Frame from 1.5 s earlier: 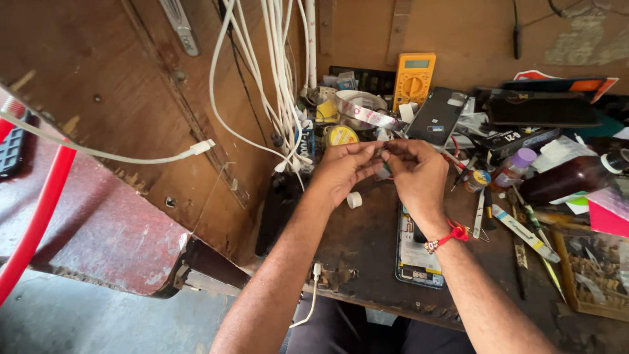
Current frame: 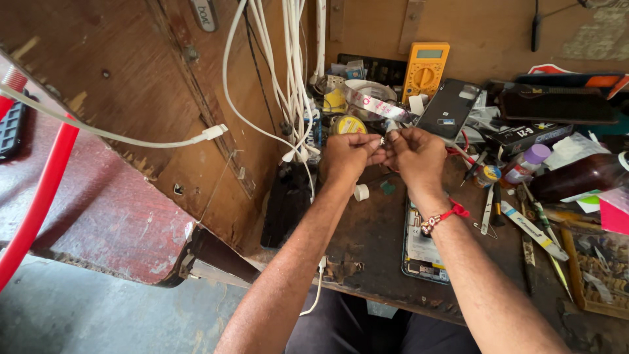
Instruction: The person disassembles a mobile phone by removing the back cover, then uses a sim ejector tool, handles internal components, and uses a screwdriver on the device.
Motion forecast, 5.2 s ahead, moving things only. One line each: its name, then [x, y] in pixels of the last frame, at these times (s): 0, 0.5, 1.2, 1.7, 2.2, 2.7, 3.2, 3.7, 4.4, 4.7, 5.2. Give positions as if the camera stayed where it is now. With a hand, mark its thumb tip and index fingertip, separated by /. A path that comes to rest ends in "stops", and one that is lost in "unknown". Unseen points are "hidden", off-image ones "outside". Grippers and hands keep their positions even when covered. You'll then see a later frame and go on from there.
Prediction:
left hand: [377, 140]/[379, 138] [372, 138]/[375, 134] [388, 139]/[387, 141] [379, 144]/[382, 140] [386, 136]/[383, 133] [380, 130]/[379, 134] [380, 136]/[380, 136] [379, 135]/[383, 131] [377, 143]/[357, 113] [383, 136]/[380, 136] [379, 132]/[379, 133]
right hand: [394, 134]/[390, 139] [393, 132]/[387, 128] [399, 146]/[394, 148] [397, 144]/[395, 148] [400, 142]/[397, 147] [393, 140]/[388, 145] [392, 139]/[389, 137] [395, 146]/[393, 141] [386, 145]/[387, 141] [392, 136]/[390, 132] [390, 137]/[386, 135]

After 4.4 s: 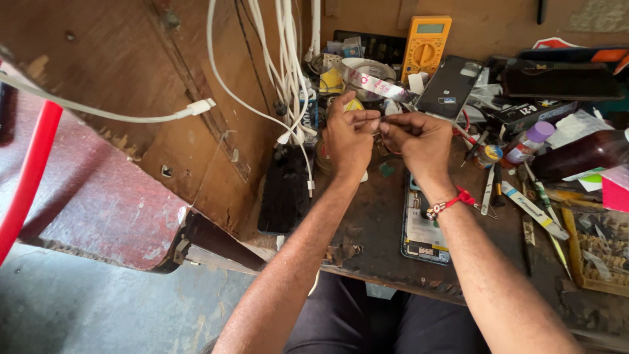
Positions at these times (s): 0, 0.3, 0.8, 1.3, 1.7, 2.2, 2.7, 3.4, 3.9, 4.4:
tiny silver-white phone component: [380, 122] [384, 115] [380, 117] [374, 117] [373, 123] [369, 116] [379, 113] [369, 111] [381, 107] [383, 110]
left hand: [374, 123]/[353, 91] [380, 116]/[378, 116] [376, 111]/[376, 113] [369, 112]/[368, 114] [372, 117]/[373, 123] [365, 110]/[367, 116] [372, 111]/[368, 112] [366, 105]/[367, 108] [376, 103]/[375, 121] [380, 106]/[377, 104]
right hand: [384, 124]/[384, 120] [390, 115]/[387, 111] [387, 116]/[384, 114] [391, 111]/[386, 107] [378, 118]/[379, 119] [389, 112]/[384, 114] [379, 111]/[372, 113] [380, 124]/[379, 111] [386, 112]/[383, 112] [383, 114]/[380, 117]

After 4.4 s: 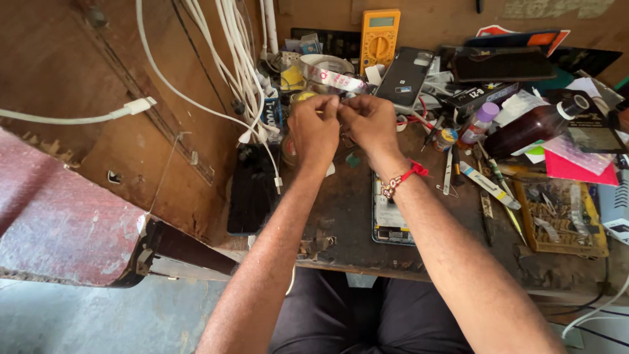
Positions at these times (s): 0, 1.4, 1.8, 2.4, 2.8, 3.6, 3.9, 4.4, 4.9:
opened teal smartphone without back cover: [391, 208] [391, 208] [391, 208] [398, 195] [403, 192] [399, 174] [401, 169] [396, 163] [395, 164]
yellow-green precision screwdriver with black cap: [515, 221] [515, 221] [514, 219] [514, 216] [513, 214] [507, 206] [516, 214] [547, 222] [573, 203]
tiny silver-white phone component: [340, 101] hidden hidden [424, 206] [424, 206] hidden hidden hidden hidden
left hand: [335, 97]/[333, 96] [325, 91]/[319, 107] [394, 168]/[374, 150] [416, 194]/[371, 170] [418, 194]/[376, 168] [359, 147]/[399, 139] [367, 152]/[402, 140] [364, 143]/[404, 136] [362, 146]/[403, 138]
right hand: [341, 106]/[338, 109] [333, 99]/[338, 100] [442, 160]/[443, 156] [481, 202]/[484, 197] [518, 209]/[524, 207] [503, 210]/[518, 211] [506, 210]/[519, 216] [558, 234]/[577, 228] [587, 228]/[565, 217]

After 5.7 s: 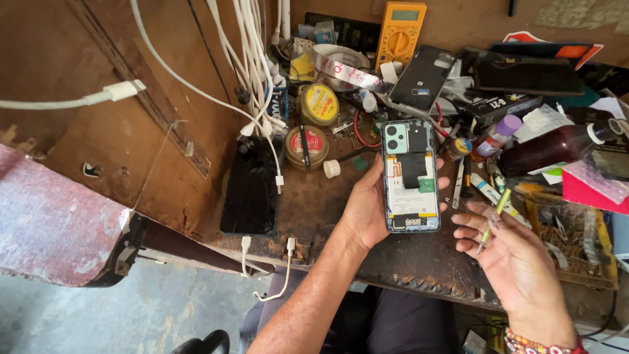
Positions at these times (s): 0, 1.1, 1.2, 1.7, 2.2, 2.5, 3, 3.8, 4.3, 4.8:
opened teal smartphone without back cover: [410, 177] [420, 193] [420, 197] [424, 199] [428, 202] stops
yellow-green precision screwdriver with black cap: [494, 218] [513, 185] [517, 172] [501, 205] [488, 209] [486, 210] [481, 211] [469, 217] stops
left hand: [378, 150]/[425, 147] [393, 160]/[442, 166] [396, 160]/[448, 168] [399, 164]/[449, 177] [405, 165]/[454, 182] [404, 165]/[451, 183] [403, 167]/[447, 184] [402, 171]/[439, 185] [400, 167]/[431, 183] [403, 169]/[431, 182]
right hand: [495, 217]/[471, 208] [496, 182]/[486, 177] [499, 175]/[486, 170] [483, 199]/[484, 184] [467, 203]/[471, 190] [465, 204]/[466, 193] [461, 205]/[464, 193] [454, 207]/[456, 194] stops

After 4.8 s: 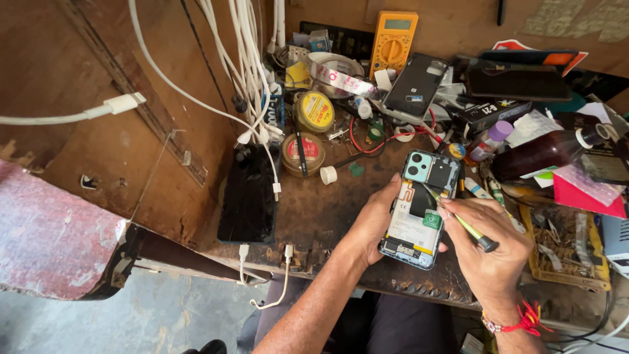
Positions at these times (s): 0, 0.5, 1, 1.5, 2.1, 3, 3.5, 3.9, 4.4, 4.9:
opened teal smartphone without back cover: [420, 209] [419, 208] [418, 209] [419, 208] [417, 198] [411, 194] [410, 193] [410, 194] [412, 196] [413, 203]
yellow-green precision screwdriver with black cap: [462, 219] [456, 223] [453, 225] [455, 222] [512, 211] hidden hidden hidden hidden [479, 215]
left hand: [397, 175]/[424, 187] [396, 175]/[422, 186] [395, 176]/[423, 188] [396, 176]/[422, 189] [381, 164]/[436, 171] [362, 150]/[417, 156] [367, 149]/[413, 163] [367, 151]/[413, 153] [368, 152]/[409, 178] [384, 149]/[425, 156]
right hand: [448, 214]/[449, 199] [442, 216]/[444, 202] [439, 216]/[442, 203] [441, 215]/[445, 202] [514, 191]/[499, 205] [428, 171]/[418, 169] [418, 168]/[408, 170] [420, 169]/[409, 174] [421, 171]/[411, 177] [484, 200]/[496, 200]

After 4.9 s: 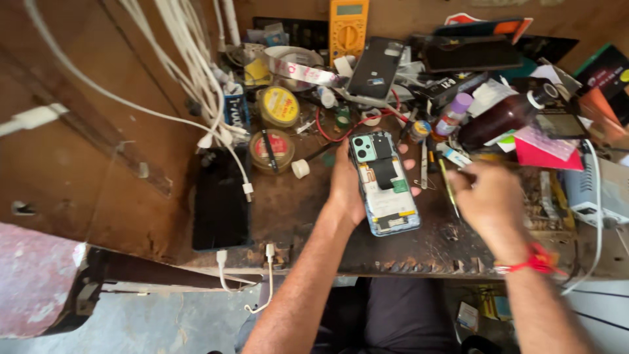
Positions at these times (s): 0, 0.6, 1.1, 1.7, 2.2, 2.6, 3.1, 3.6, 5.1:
yellow-green precision screwdriver with black cap: [449, 187] [489, 173] [457, 198] [423, 187] [419, 187] [419, 189] [419, 187] [419, 189] [407, 194]
left hand: [349, 134]/[390, 136] [361, 134]/[394, 127] [360, 133]/[394, 125] [364, 139]/[393, 131] stops
right hand: [451, 172]/[463, 170] [480, 174]/[498, 149] [466, 213]/[463, 192] [409, 187]/[406, 173] [405, 182]/[403, 171] [407, 181]/[404, 169] [406, 180]/[403, 170] [405, 180]/[403, 169] [396, 187]/[393, 175]

